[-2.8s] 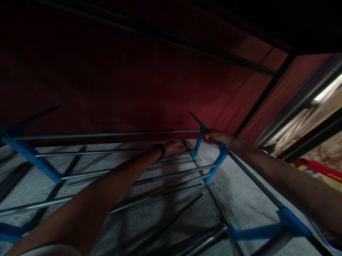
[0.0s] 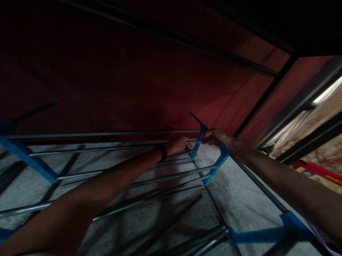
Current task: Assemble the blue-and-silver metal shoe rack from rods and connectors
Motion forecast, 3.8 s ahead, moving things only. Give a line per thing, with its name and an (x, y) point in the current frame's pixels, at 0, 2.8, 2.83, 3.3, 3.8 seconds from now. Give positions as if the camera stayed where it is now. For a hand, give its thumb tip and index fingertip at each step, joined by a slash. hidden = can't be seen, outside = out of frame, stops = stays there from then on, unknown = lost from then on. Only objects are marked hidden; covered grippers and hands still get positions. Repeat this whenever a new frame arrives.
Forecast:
blue-and-silver shoe rack frame: (136, 183) (151, 183) (149, 184) stops
silver metal rod: (112, 148) (153, 159) stops
right hand: (200, 137)/(200, 138) (105, 171)/(100, 172) (104, 170)/(100, 171) stops

